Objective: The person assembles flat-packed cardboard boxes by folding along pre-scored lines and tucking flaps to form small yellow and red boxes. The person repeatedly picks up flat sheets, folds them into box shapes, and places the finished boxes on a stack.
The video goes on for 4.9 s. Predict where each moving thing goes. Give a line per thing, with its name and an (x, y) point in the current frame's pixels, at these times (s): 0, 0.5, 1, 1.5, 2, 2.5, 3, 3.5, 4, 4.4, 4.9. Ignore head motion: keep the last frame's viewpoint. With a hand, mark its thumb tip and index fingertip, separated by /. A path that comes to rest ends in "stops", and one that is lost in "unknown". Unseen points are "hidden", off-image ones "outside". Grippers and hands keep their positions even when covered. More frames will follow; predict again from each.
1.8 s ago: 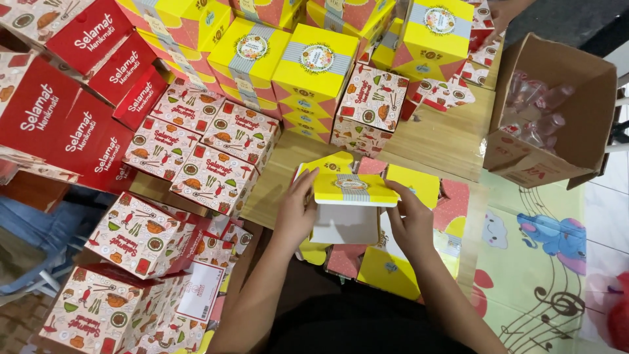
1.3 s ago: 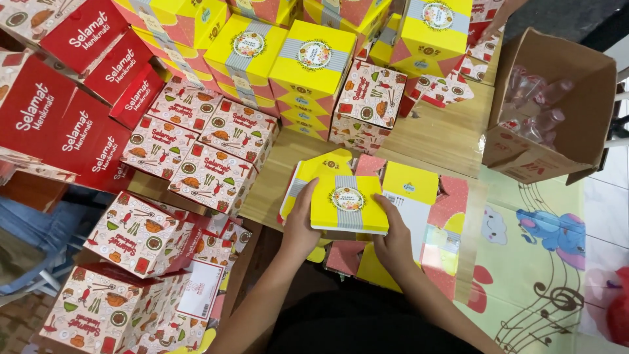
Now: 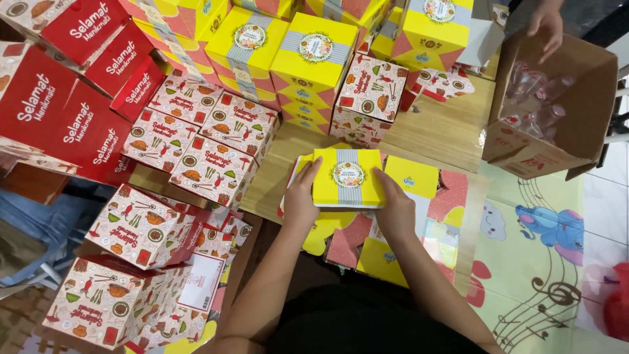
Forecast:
yellow cardboard box with grey stripe: (348, 179) (347, 184) (346, 182) (347, 185) (350, 193) (446, 165) (449, 131) (446, 131) (448, 132) stops
left hand: (317, 192)/(320, 157) (305, 204)/(304, 176) (315, 210)/(322, 203) (317, 215)/(322, 207) (325, 205)/(316, 181) (366, 214)/(368, 192) (370, 225)/(376, 210) (374, 227)/(379, 207) stops
right hand: (379, 197)/(376, 168) (383, 215)/(383, 192) (378, 213)/(376, 208) (376, 216)/(375, 211) (386, 207)/(385, 207) (466, 186)/(484, 180) (455, 167)/(470, 161) (450, 149)/(465, 132) (424, 110)/(434, 91) (458, 129)/(474, 105) (457, 221)/(467, 212)

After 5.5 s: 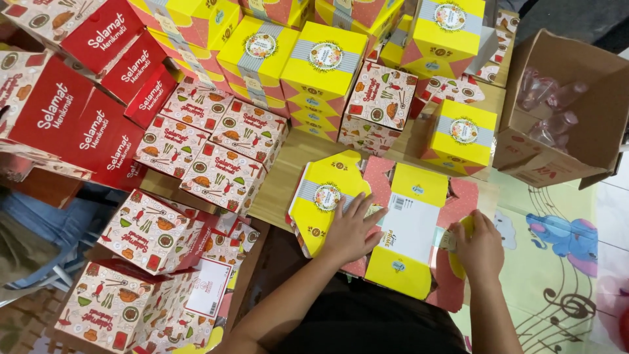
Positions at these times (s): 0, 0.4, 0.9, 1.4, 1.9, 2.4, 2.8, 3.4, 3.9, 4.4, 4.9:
yellow and pink box blank with white inside: (385, 221) (388, 220) (397, 237) (385, 212) (363, 210) (359, 206) (359, 208) (359, 209) (347, 206) (341, 208) (341, 209)
left hand: (381, 232)/(386, 212) (381, 233)/(386, 212) (300, 186)/(289, 161) (260, 202)/(259, 206) (326, 210)/(335, 194) (375, 211)/(376, 191) (381, 220)/(380, 194) (381, 219)/(384, 193) (362, 206)/(366, 201) (325, 203)/(307, 176) (315, 196)/(302, 173)
right hand: (459, 224)/(474, 213) (459, 223)/(487, 203) (511, 245)/(516, 230) (501, 241)/(494, 238) (429, 226)/(441, 207) (384, 225)/(382, 203) (387, 169)/(391, 154) (400, 226)/(420, 195) (359, 225)/(356, 197) (320, 213)/(326, 185) (311, 222)/(324, 183)

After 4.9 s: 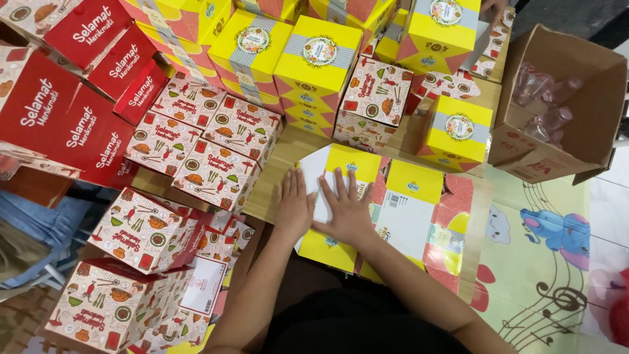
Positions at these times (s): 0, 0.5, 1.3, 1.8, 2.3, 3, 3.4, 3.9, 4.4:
yellow and pink box blank with white inside: (340, 206) (341, 206) (338, 204) (347, 207) (370, 207) (360, 205) (360, 199) stops
left hand: (313, 193)/(299, 171) (314, 185)/(302, 164) (291, 203)/(286, 192) (293, 203)/(300, 195) (310, 246)/(327, 234) (315, 219)/(329, 200) (321, 218)/(327, 189) (335, 170)/(340, 149) (329, 175)/(329, 176)
right hand: (309, 220)/(322, 181) (308, 220)/(322, 180) (319, 219)/(305, 203) (380, 231)/(375, 228) (425, 230)/(415, 221) (366, 254)/(364, 217) (349, 237)/(349, 213) (340, 219)/(359, 184) (339, 218)/(356, 184)

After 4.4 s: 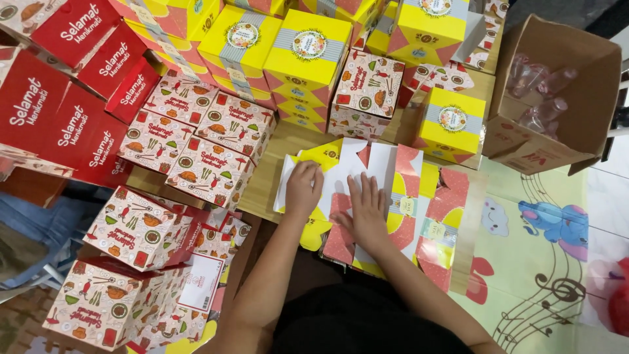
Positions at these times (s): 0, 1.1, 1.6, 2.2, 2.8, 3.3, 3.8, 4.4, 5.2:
yellow and pink box blank with white inside: (357, 192) (354, 195) (354, 192) (353, 192) (325, 178) (303, 182) (299, 174) (297, 174) (293, 174)
left hand: (321, 170)/(321, 171) (342, 189)/(329, 169) (328, 188)/(326, 168) (286, 184)/(279, 161) (212, 166)/(212, 142) (281, 186)/(287, 176) (315, 223)/(327, 209) (357, 199)/(345, 171) (357, 206)/(340, 169)
right hand: (333, 212)/(348, 178) (348, 182)/(349, 164) (332, 195)/(342, 171) (353, 211)/(359, 177) (408, 218)/(397, 208) (376, 223)/(352, 213) (360, 215)/(365, 196) (362, 205)/(368, 177) (357, 184)/(355, 166)

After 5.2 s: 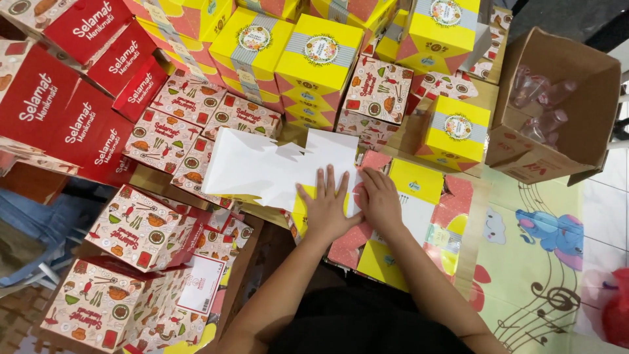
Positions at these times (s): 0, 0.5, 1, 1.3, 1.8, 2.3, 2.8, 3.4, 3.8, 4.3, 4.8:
yellow and pink box blank with white inside: (298, 177) (298, 177) (296, 177) (294, 179) (295, 179) (295, 179) (294, 180) (308, 174) (307, 171) (308, 167) (310, 168)
left hand: (361, 211)/(346, 174) (349, 166)/(336, 138) (336, 148)/(325, 134) (333, 169)/(336, 162) (330, 185)/(335, 172) (347, 184)/(344, 165) (334, 209)/(337, 180) (335, 204)/(343, 205) (328, 215)/(324, 190) (326, 203)/(331, 201) (332, 206)/(334, 205)
right hand: (362, 190)/(360, 172) (348, 198)/(359, 171) (347, 196)/(358, 171) (358, 191)/(359, 171) (358, 194)/(348, 177) (362, 191)/(360, 170) (370, 216)/(381, 193) (364, 203)/(364, 201) (355, 204)/(349, 198) (350, 205)/(352, 205) (353, 205)/(350, 206)

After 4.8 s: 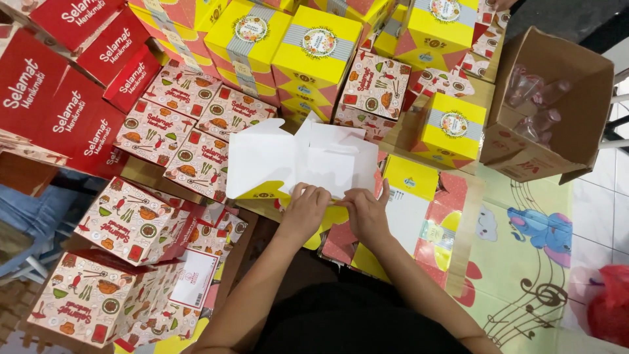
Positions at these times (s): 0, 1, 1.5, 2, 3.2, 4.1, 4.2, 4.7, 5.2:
yellow and pink box blank with white inside: (304, 162) (309, 178) (350, 162) (359, 163) (361, 155) (362, 156) (363, 155) (361, 156) (354, 164)
left hand: (326, 201)/(328, 201) (327, 234)/(325, 233) (316, 208)/(328, 195) (336, 203)/(338, 201) (333, 195)/(340, 194) (333, 200)/(343, 194) (336, 202)/(342, 195) (341, 198)/(344, 200) (311, 209)/(318, 208)
right hand: (346, 201)/(343, 202) (381, 187)/(393, 171) (368, 206)/(373, 195) (406, 208)/(393, 210) (356, 194)/(357, 199) (357, 192)/(358, 193) (358, 192)/(361, 193) (349, 198)/(349, 202) (346, 197)/(347, 194)

